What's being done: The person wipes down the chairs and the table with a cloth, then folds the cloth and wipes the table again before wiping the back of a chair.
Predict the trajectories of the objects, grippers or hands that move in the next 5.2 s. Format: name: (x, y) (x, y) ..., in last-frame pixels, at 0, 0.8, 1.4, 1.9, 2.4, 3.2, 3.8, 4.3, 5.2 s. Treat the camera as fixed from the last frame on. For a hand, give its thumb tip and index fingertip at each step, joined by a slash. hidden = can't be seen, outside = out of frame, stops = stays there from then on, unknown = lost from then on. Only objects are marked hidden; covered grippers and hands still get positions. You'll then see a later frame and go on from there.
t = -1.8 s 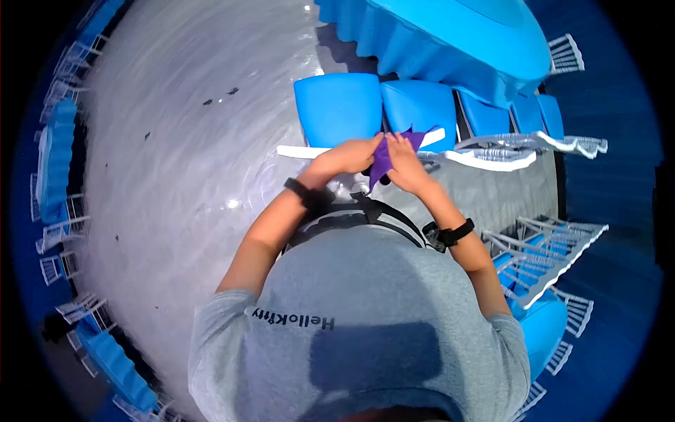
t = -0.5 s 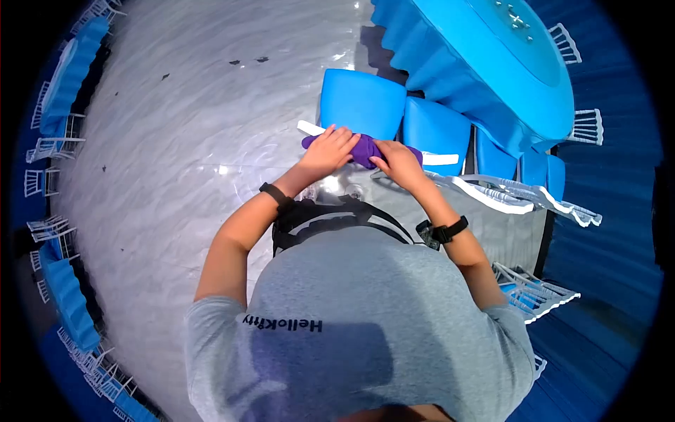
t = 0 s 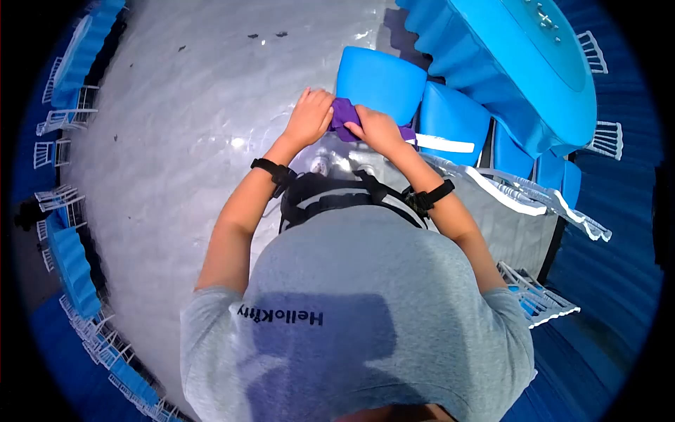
purple cloth: (344, 119) (394, 131) (253, 85) (264, 19) outside outside hidden hidden hidden
left hand: (332, 112)/(336, 100) (382, 135)/(393, 121) (249, 79)/(253, 75) (263, 10)/(264, 14) outside outside unknown
right hand: (348, 125)/(359, 115) (400, 148)/(405, 125) (262, 78)/(269, 76) (280, 16)/(289, 11) outside outside unknown

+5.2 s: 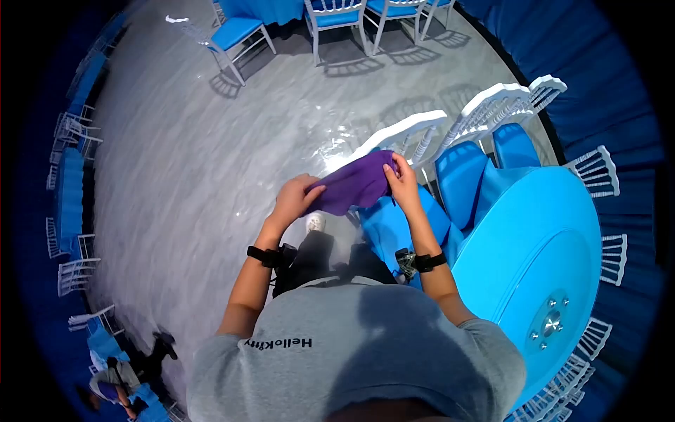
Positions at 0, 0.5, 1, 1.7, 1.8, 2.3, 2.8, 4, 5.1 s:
purple cloth: (353, 183) (332, 175) (354, 139) (411, 126) (406, 129) (367, 149) (358, 156) (383, 157) (418, 109)
left hand: (325, 188)/(324, 186) (297, 159)/(313, 152) (347, 115)/(355, 119) (408, 114)/(423, 120) (401, 115)/(418, 122) (375, 132)/(380, 145) (360, 153)/(366, 168) (417, 161)/(413, 168) (432, 114)/(434, 119)
right hand: (384, 166)/(386, 154) (360, 170)/(360, 178) (344, 152)/(375, 153) (401, 127)/(419, 138) (392, 133)/(411, 143) (349, 153)/(371, 160) (349, 163)/(364, 178) (350, 150)/(359, 166) (394, 108)/(392, 113)

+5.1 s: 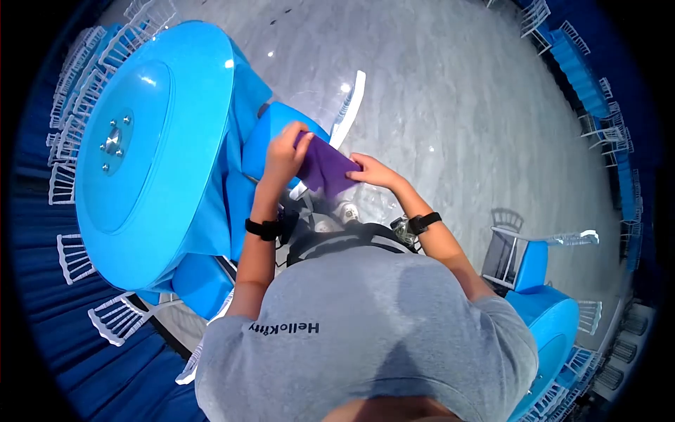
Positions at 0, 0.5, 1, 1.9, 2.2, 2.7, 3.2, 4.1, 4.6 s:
purple cloth: (326, 168) (337, 158) (346, 161) (347, 129) (348, 114) (361, 85) (350, 120) (334, 139) (338, 132)
left hand: (311, 134)/(306, 131) (298, 145)/(297, 143) (313, 173)/(310, 168) (335, 158)/(328, 139) (349, 135)/(342, 119) (367, 110)/(363, 106) (331, 174)/(324, 157) (329, 179)/(312, 168) (330, 176)/(317, 161)
right hand: (348, 177)/(348, 170) (374, 150)/(375, 144) (383, 127)/(383, 125) (333, 152)/(330, 135) (342, 126)/(338, 115) (346, 95)/(345, 97) (324, 144)/(330, 145) (323, 179)/(312, 162) (330, 173)/(323, 158)

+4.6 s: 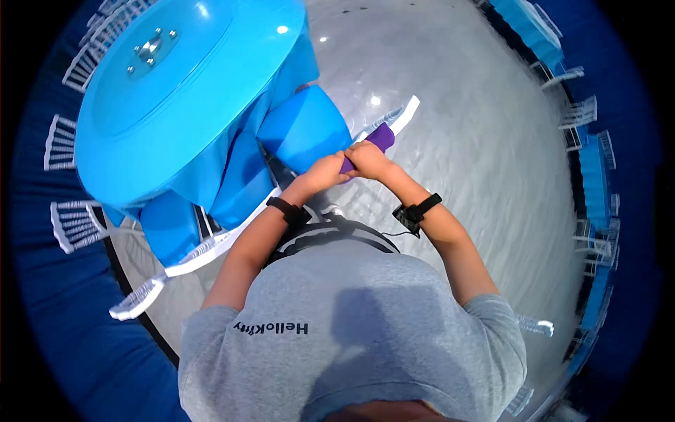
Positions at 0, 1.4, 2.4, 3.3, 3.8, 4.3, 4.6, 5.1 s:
purple cloth: (374, 141) (342, 162) (338, 164) (345, 168) (205, 330) (148, 352) (114, 347) (92, 316)
right hand: (350, 175)/(349, 159) (355, 158)/(356, 149) (340, 165)/(344, 162) (320, 187)/(317, 179) (202, 324)/(204, 319) (146, 344)/(142, 338) (120, 349)/(114, 342) (93, 316)/(90, 310)

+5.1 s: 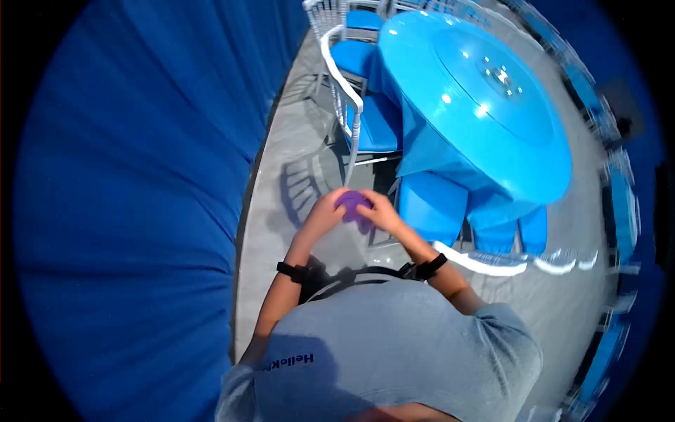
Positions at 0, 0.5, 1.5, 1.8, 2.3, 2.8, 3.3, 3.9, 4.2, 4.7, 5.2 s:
purple cloth: (352, 207) (359, 117) (319, 69) (287, 56) (318, 48) (387, 65) (427, 82) (428, 81) (433, 83) (438, 105) (470, 116)
white chair with blue seat: (359, 113) (359, 113) (340, 93) (317, 84) (367, 13) stops
left hand: (341, 209)/(346, 197) (322, 132)/(331, 120) (322, 54)/(324, 59) (296, 44)/(298, 49) (310, 39)/(313, 30) (388, 53)/(390, 58) (431, 78)/(433, 80) (427, 72)/(430, 70) (439, 73)/(443, 73) (428, 103)/(441, 104) (467, 116)/(477, 114)
right hand: (358, 209)/(354, 197) (367, 115)/(376, 104) (314, 79)/(323, 67) (279, 65)/(285, 55) (318, 46)/(320, 52) (392, 67)/(390, 64) (429, 89)/(432, 87) (429, 97)/(437, 99) (444, 100)/(454, 105) (432, 107)/(446, 109) (468, 119)/(477, 118)

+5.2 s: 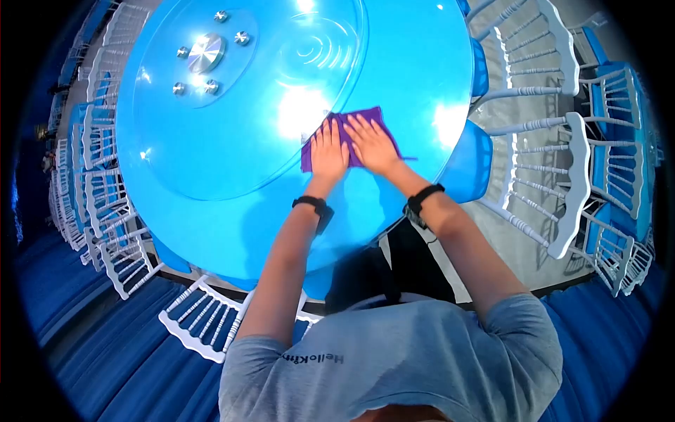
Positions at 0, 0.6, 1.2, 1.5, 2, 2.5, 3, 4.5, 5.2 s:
purple cloth: (345, 139) (367, 186) (378, 136) (374, 85) (387, 161) (400, 145) (399, 65) (428, 72) (441, 120)
left hand: (345, 144)/(332, 122) (362, 204)/(360, 181) (373, 162)/(368, 135) (372, 104)/(365, 79) (377, 175)/(377, 153) (389, 157)/(396, 133) (394, 69)/(392, 50) (427, 80)/(422, 61) (439, 137)/(445, 113)
right hand: (354, 145)/(346, 125) (371, 198)/(374, 175) (379, 152)/(384, 128) (373, 92)/(374, 71) (389, 176)/(402, 154) (396, 161)/(407, 139) (399, 72)/(406, 53) (425, 86)/(437, 62) (439, 139)/(452, 120)

